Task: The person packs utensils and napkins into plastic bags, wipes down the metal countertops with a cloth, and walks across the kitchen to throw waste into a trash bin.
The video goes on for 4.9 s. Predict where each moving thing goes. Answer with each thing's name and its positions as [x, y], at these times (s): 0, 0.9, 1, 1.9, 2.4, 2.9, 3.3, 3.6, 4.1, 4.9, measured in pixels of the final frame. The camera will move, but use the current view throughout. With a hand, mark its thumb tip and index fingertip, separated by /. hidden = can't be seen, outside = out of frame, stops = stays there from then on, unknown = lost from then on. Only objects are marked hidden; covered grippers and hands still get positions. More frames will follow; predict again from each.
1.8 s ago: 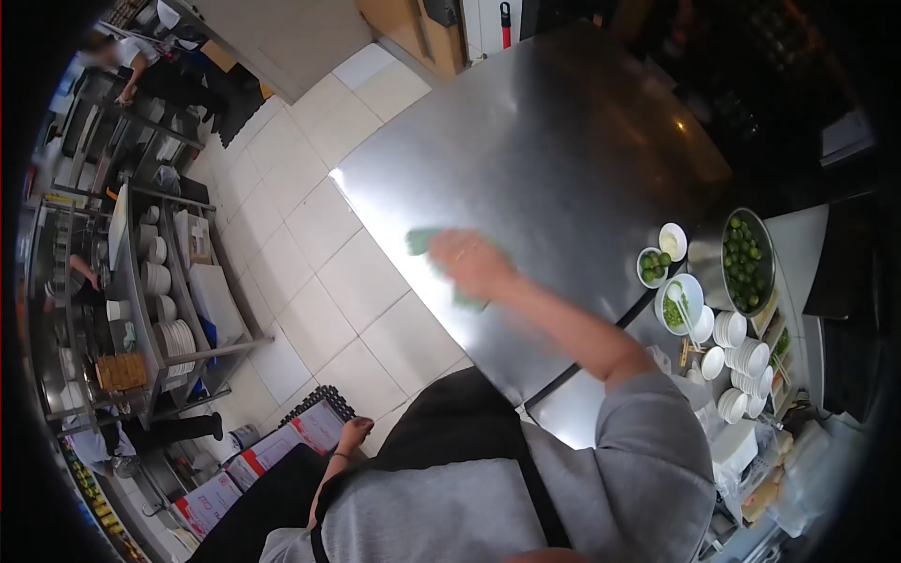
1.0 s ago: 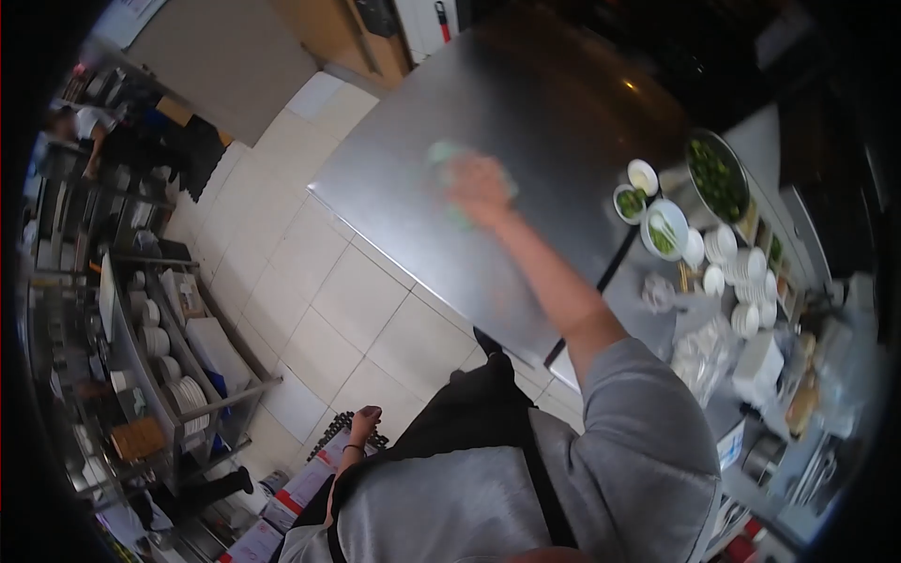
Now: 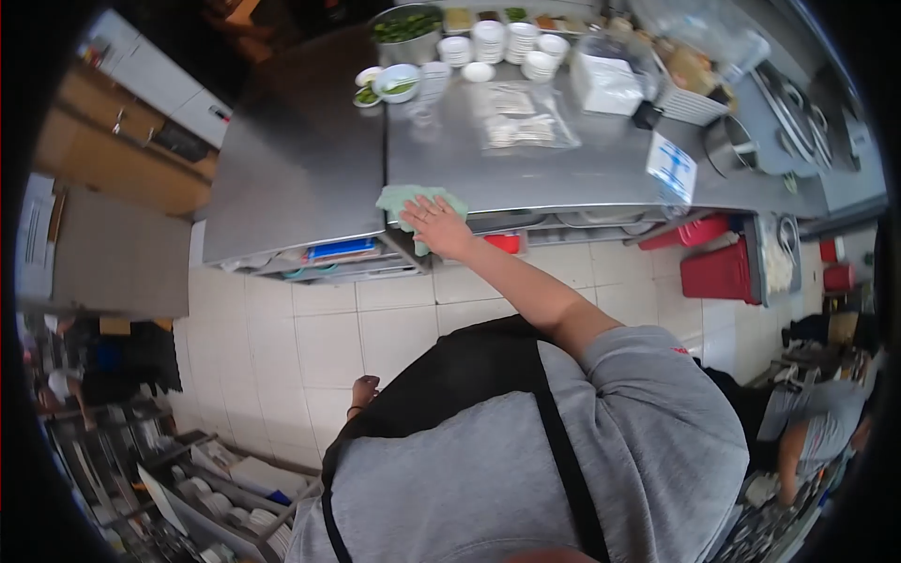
green cleaning cloth: [420, 208] [616, 165] [594, 207] [614, 134] [669, 91] [638, 113] [625, 65] [627, 101] [618, 97] [548, 162]
left hand: [378, 378]/[377, 378] [544, 249]/[541, 251] [572, 205]/[570, 201] [591, 145]/[591, 129] [621, 92]/[615, 83] [597, 82]/[592, 79] [574, 77]/[539, 53] [556, 93]/[525, 67] [565, 90]/[553, 87] [555, 179]/[547, 154]
right hand: [423, 231]/[413, 206] [605, 173]/[599, 163] [588, 202]/[575, 185] [628, 134]/[622, 121] [664, 85]/[658, 78] [645, 119]/[638, 106] [660, 80]/[653, 44] [656, 78]/[648, 63] [633, 80]/[634, 81] [679, 159]/[682, 149]

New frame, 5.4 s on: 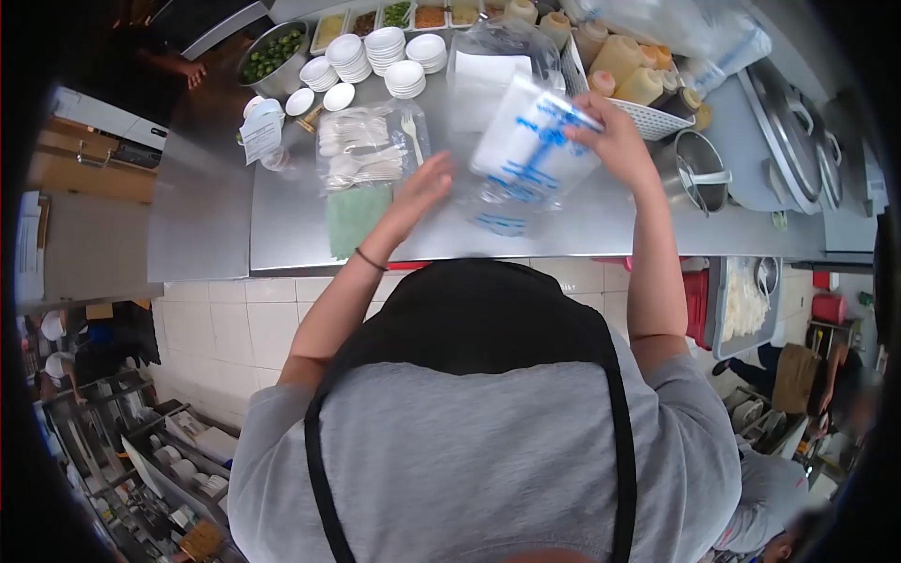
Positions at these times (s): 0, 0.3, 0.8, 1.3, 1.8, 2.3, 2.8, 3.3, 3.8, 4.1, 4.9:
clear wrapper with blue print: [528, 148] [438, 102] [306, 85] [460, 128] [547, 167] [496, 200] [453, 208] stops
stack of white plastic bags with blue stripe: [532, 134] [432, 92] [304, 119] [304, 137] [305, 147] [380, 117] [451, 158] [467, 173] [477, 185] [480, 147] [498, 207]
left hand: [458, 191]/[449, 155] [396, 125]/[420, 114] [303, 167]/[340, 118] unknown
right hand: [567, 135]/[574, 116] [446, 57]/[457, 51] [247, 30]/[262, 22] unknown

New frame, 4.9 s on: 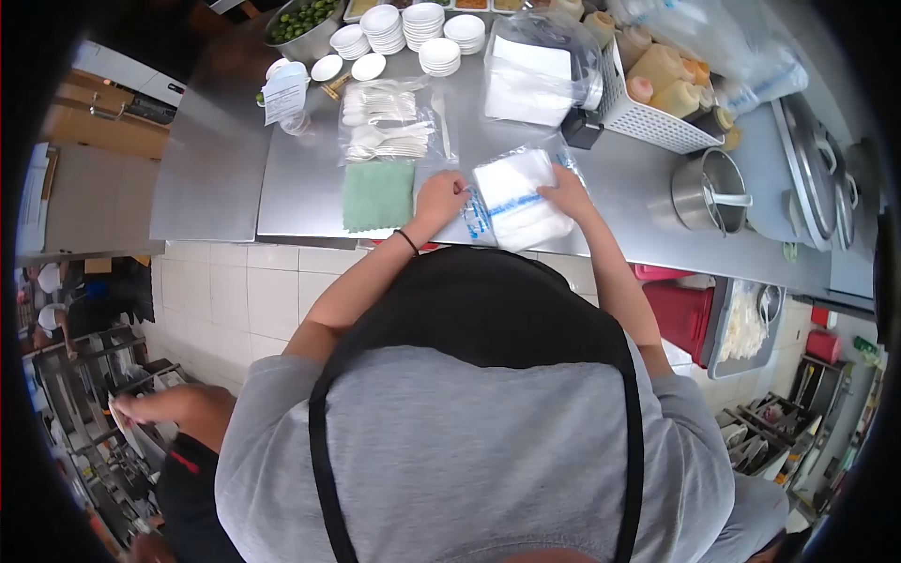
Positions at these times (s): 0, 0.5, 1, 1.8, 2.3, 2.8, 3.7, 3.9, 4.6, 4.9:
stack of white plastic bags with blue stripe: [522, 198] [524, 197] [525, 185] [514, 176] stops
white paper napkin: hidden hidden hidden [519, 91] [522, 85] [405, 33] [312, 139] [306, 134] [323, 125] [314, 142]
white plastic spoon: hidden hidden hidden hidden hidden hidden hidden [395, 94] [319, 114] [316, 134]
left hand: [467, 195]/[462, 182] [471, 182]/[473, 178] [464, 166]/[463, 161] [329, 235]/[329, 229] [313, 189]/[316, 182] [300, 101]/[336, 84] [276, 138]/[299, 116] [267, 135]/[290, 112] [285, 123]/[309, 102] [277, 139]/[299, 120]
right hand: [539, 190]/[543, 167] [536, 187]/[534, 147] [541, 177]/[547, 163] [506, 62]/[516, 69] [524, 63]/[522, 63] [392, 66]/[392, 64] [406, 106]/[407, 102] [398, 99]/[403, 100] [358, 120]/[351, 109] [441, 106]/[445, 106]

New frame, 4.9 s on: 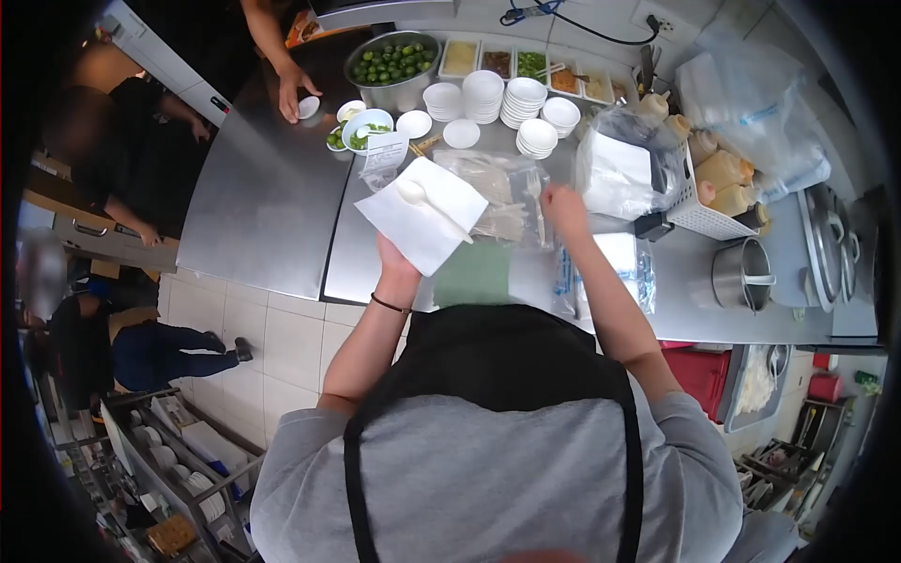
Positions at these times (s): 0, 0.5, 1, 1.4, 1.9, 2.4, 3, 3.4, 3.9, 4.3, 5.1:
white paper napkin: [422, 214] [441, 214] [419, 216] [417, 216] [422, 213] [422, 215] [439, 200] [429, 204] [483, 237] [532, 251] [622, 233]
white plastic spoon: [431, 207] [443, 208] [426, 209] [425, 210] [427, 205] [427, 207] [419, 189] [411, 200] [472, 230] hidden hidden
white plastic fork: [536, 205] [533, 200] [551, 226] [551, 226] [540, 242] [546, 233] [330, 223] [328, 253] [512, 290] hidden hidden
left hand: [386, 203]/[411, 186] [407, 201]/[429, 186] [385, 206]/[408, 190] [380, 207]/[403, 192] [382, 201]/[407, 185] [381, 203]/[406, 185] [404, 198]/[429, 180] [397, 206]/[416, 187] [444, 228]/[484, 206] [503, 243]/[533, 225] [515, 269]/[501, 243]
right hand: [545, 195]/[548, 195] [531, 197]/[541, 188] [543, 177]/[550, 169] [545, 206]/[558, 179] [554, 216]/[561, 195] [549, 216]/[555, 195] [440, 216]/[415, 192] [438, 221]/[434, 209] [500, 269]/[505, 255] [546, 289]/[557, 279] [620, 249]/[614, 230]

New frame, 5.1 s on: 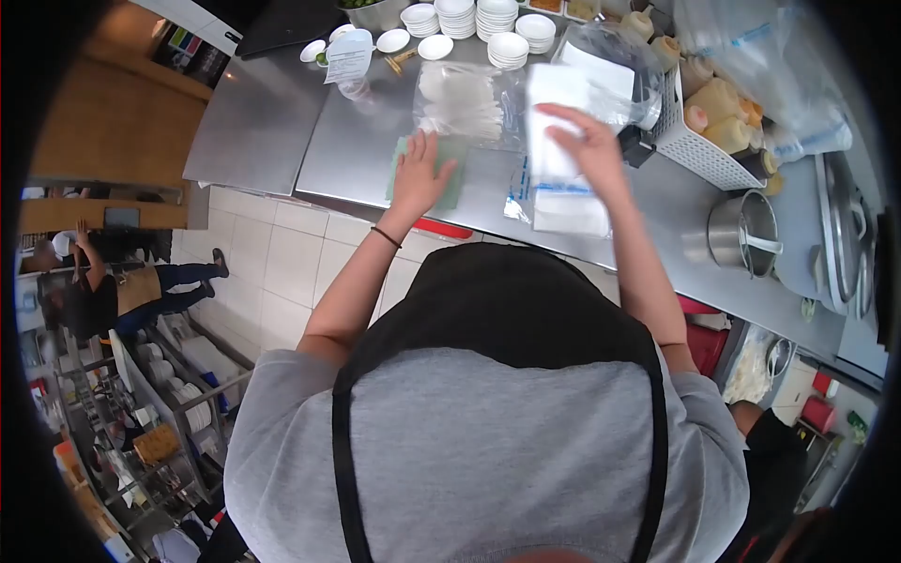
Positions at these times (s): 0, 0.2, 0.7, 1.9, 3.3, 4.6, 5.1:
white paper napkin: [559, 120] [653, 133] [694, 176] [535, 159] [631, 191] [554, 91] [506, 151]
translucent plastic bag: hidden hidden [573, 190] [537, 184] [538, 179] [499, 82] [480, 65]
left hand: [453, 160]/[444, 136] [465, 195]/[462, 166] [554, 194]/[548, 174] [516, 168]/[521, 175] [471, 159]/[468, 160] [505, 137]/[501, 134] [467, 92]/[473, 77]
right hand: [551, 133]/[542, 111] [643, 138]/[641, 118] [690, 175]/[691, 163] [528, 174]/[537, 173] [617, 183]/[618, 188] [538, 100]/[543, 90] [506, 157]/[492, 114]

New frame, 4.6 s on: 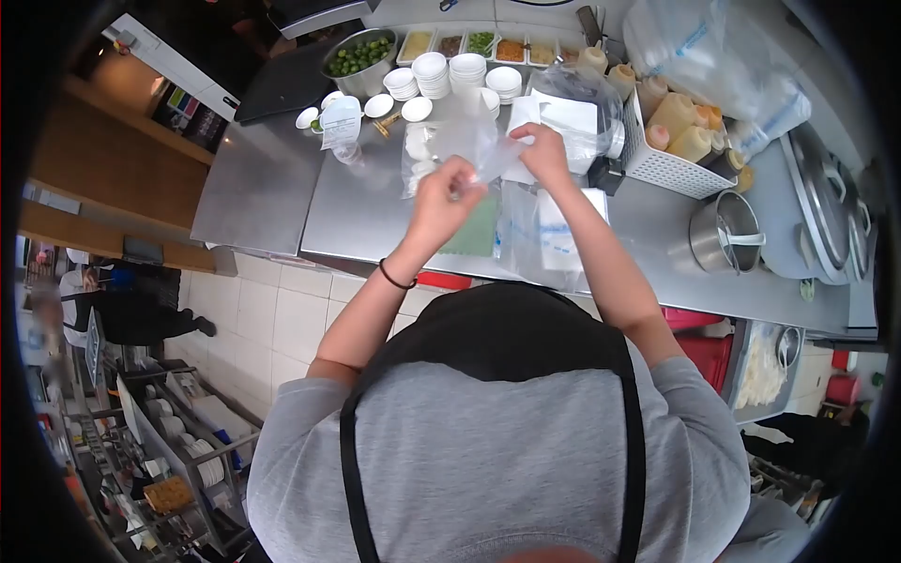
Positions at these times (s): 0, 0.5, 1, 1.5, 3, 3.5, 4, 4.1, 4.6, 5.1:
white paper napkin: [522, 138] [483, 198] [488, 160] [492, 129] [438, 157] [447, 151] [434, 139] [435, 139] [405, 138] [424, 138]
translucent plastic bag: [472, 138] [453, 125] [473, 153] [495, 135] [431, 135] [438, 118] [432, 99] [432, 98] [420, 103] [454, 111]
left hand: [480, 186]/[476, 184] [445, 151]/[448, 137] [529, 190]/[534, 177] [500, 224]/[506, 221] [358, 169]/[357, 159] [410, 159]/[433, 144] [385, 129]/[404, 122] [386, 129]/[406, 124] [368, 133]/[383, 131] [359, 121]/[375, 119]
right hand: [509, 148]/[513, 139] [484, 203]/[468, 167] [471, 173]/[460, 158] [486, 120]/[478, 86] [440, 92]/[440, 88] [444, 64]/[443, 70] [520, 142]/[506, 106] [517, 143]/[504, 110] [513, 139]/[528, 129] [529, 111]/[521, 92]

